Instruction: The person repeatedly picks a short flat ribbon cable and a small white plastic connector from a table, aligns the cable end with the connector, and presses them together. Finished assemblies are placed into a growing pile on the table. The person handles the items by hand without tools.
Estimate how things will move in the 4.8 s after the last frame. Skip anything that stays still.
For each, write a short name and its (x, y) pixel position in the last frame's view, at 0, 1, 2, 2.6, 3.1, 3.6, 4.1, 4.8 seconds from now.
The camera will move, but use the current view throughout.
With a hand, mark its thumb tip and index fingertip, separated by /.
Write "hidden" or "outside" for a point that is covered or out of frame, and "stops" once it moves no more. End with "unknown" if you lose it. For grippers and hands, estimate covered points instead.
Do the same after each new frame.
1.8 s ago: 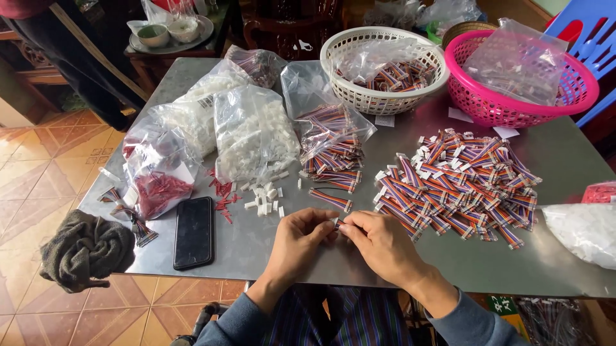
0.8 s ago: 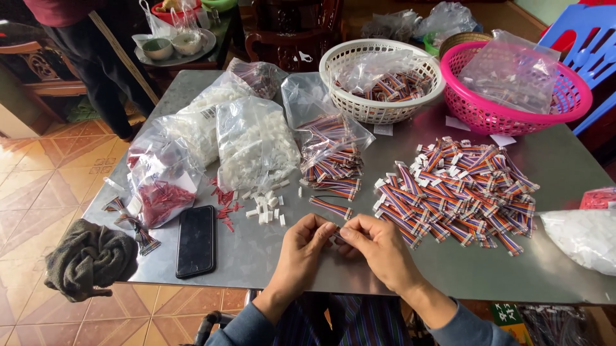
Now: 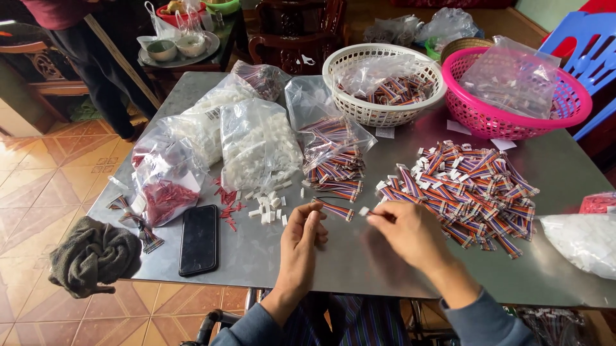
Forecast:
striped ribbon cable: (333, 210) (349, 211) (348, 242) (351, 253) (354, 224) (352, 228) stops
small white connector: hidden hidden hidden hidden hidden (295, 220) (333, 222) (336, 226)
left hand: (314, 213)/(322, 208) (344, 232)/(345, 241) (340, 231)/(336, 224) (342, 231)/(339, 240) (310, 223)/(285, 225) (297, 224)/(292, 228) (330, 220)/(336, 216) (333, 223)/(336, 219)
right hand: (370, 218)/(375, 226) (344, 228)/(343, 228) (338, 234)/(341, 242) (339, 244)/(349, 256) (350, 224)/(348, 231) (348, 228)/(352, 240) (348, 227)/(342, 231) (346, 230)/(345, 236)

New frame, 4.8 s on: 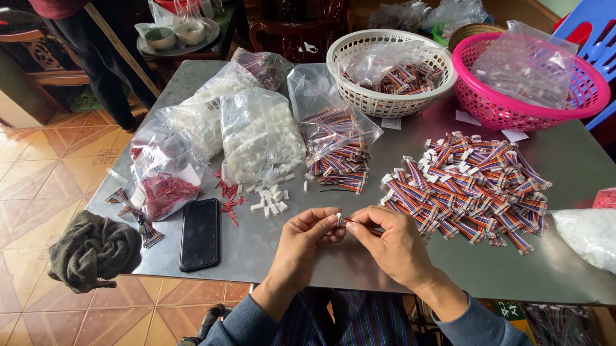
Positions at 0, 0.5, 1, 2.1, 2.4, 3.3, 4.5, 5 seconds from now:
striped ribbon cable: (356, 225) (357, 230) (355, 231) (351, 231) (350, 230) (343, 230) (393, 187) hidden
left hand: (336, 218)/(339, 213) (337, 227)/(343, 217) (339, 230)/(341, 221) (338, 230)/(342, 221) (335, 229)/(339, 220) (339, 221)/(340, 233) (335, 214)/(342, 210) (332, 213)/(331, 216)
right hand: (349, 225)/(348, 231) (352, 227)/(354, 241) (350, 231)/(352, 237) (350, 232)/(351, 242) (349, 226)/(348, 239) (343, 228)/(341, 235) (382, 184)/(386, 179) (357, 199)/(358, 206)

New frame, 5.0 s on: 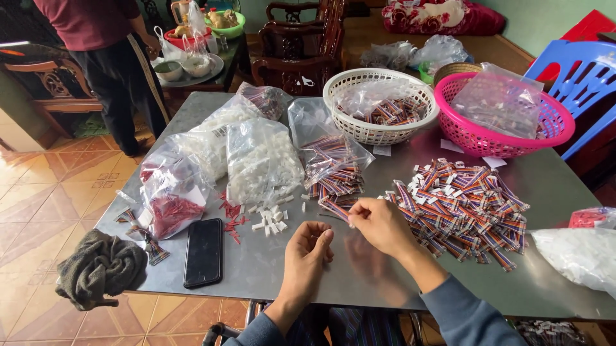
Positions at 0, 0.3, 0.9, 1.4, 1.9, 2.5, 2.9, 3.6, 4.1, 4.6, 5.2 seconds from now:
striped ribbon cable: (335, 210) (331, 223) (304, 223) (329, 241) (330, 241) (321, 239) (331, 241) (330, 226) (345, 235) (354, 247) (343, 267)
left hand: (330, 231)/(328, 234) (337, 235)/(338, 242) (290, 232)/(286, 239) (313, 249)/(313, 251) (311, 251)/(312, 251) (303, 243)/(309, 243) (315, 249)/(322, 251) (332, 248)/(334, 249) (344, 256)/(345, 263) (354, 266)/(353, 272) (339, 250)/(333, 252)
right hand: (353, 219)/(353, 225) (342, 241)/(342, 246) (350, 234)/(353, 221) (338, 242)/(338, 236) (346, 232)/(351, 242) (350, 233)/(345, 228) (346, 237)/(345, 223) (348, 235)/(342, 233) (338, 250)/(337, 255) (348, 242)/(350, 247) (338, 258)/(340, 270)

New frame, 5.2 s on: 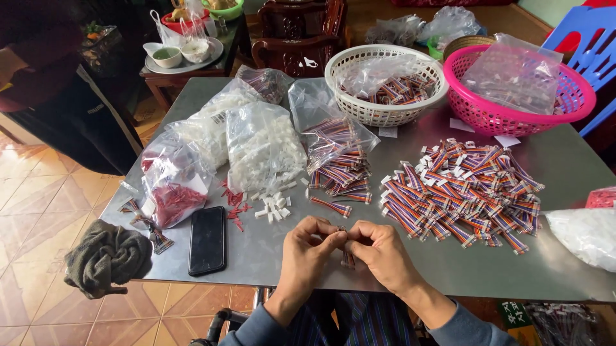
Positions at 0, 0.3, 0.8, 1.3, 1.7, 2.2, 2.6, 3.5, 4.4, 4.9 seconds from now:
striped ribbon cable: (348, 252) (348, 253) (348, 261) (361, 264) (342, 236) (353, 225) (357, 226) (360, 223) (359, 231) (357, 234)
small white connector: hidden hidden hidden hidden hidden hidden hidden (339, 219) (343, 228) (346, 232)
left hand: (344, 234)/(338, 237) (343, 233)/(336, 235) (346, 235)/(342, 240) (350, 237)/(343, 244) (337, 230)/(331, 243) (274, 219)/(263, 222) (296, 215)/(296, 204) (340, 223)/(344, 220) (340, 225)/(346, 222) (343, 234)/(345, 224)
right hand: (343, 243)/(345, 254) (338, 240)/(347, 257) (336, 246)/(347, 257) (345, 248)/(359, 259) (341, 237)/(340, 247) (351, 226)/(348, 232) (351, 226)/(354, 236) (355, 224)/(352, 230) (352, 231)/(357, 244) (353, 233)/(355, 243)

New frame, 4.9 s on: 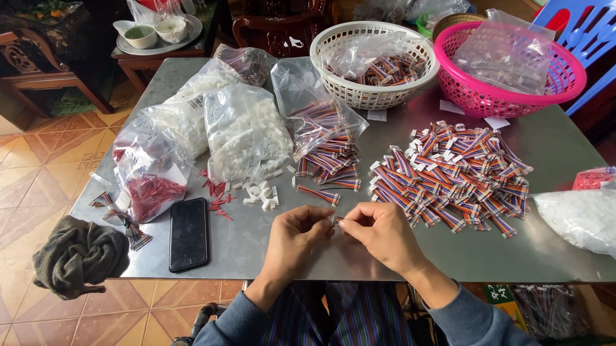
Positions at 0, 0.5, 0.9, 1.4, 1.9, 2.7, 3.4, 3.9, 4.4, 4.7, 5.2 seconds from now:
striped ribbon cable: (346, 222) (343, 223) (342, 222) (342, 224) (339, 220) (331, 223) (335, 227) (381, 192) hidden hidden hidden
small white connector: (334, 220) (333, 221) (332, 221) (331, 223) (328, 218) (326, 221) (328, 229) (373, 190) hidden hidden hidden
striped ribbon cable: (318, 194) (318, 194) (318, 194) (318, 194) (318, 194) (318, 194) (318, 194) (318, 194) (331, 200) (346, 197) (345, 203)
left hand: (331, 222)/(332, 213) (329, 224)/(333, 214) (330, 224)/(333, 215) (328, 224)/(332, 216) (326, 222)/(330, 214) (325, 210)/(324, 227) (329, 214)/(323, 231) (300, 200)/(314, 206) (315, 205)/(313, 213) (339, 221)/(340, 223) (342, 222)/(339, 233)
right hand: (341, 221)/(343, 232) (338, 226)/(342, 235) (339, 224)/(341, 230) (336, 223)/(337, 231) (336, 222)/(335, 228) (332, 219)/(329, 231) (332, 228)/(335, 238) (363, 195)/(370, 190) (341, 210)/(338, 189) (342, 216)/(334, 201) (335, 222)/(332, 221)

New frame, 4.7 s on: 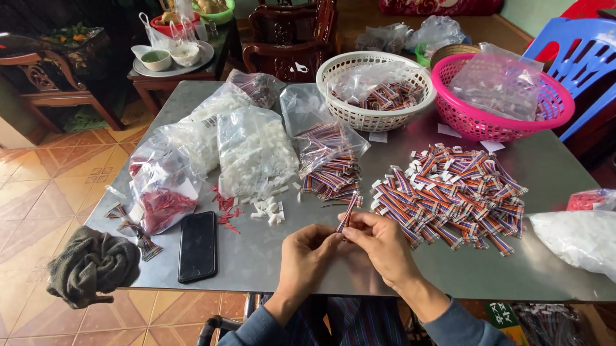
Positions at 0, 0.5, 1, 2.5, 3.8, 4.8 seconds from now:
striped ribbon cable: (348, 212) (347, 218) (350, 232) (347, 258) (346, 228) (346, 231)
left hand: (342, 234)/(342, 237) (344, 235)/(342, 246) (349, 249)/(347, 256) (338, 232)/(336, 238) (270, 220)/(266, 219) (328, 225)/(332, 218)
right hand: (345, 230)/(337, 216) (338, 236)/(335, 234) (345, 226)/(348, 233) (334, 242)/(349, 258) (342, 228)/(345, 239) (342, 231)/(339, 237)

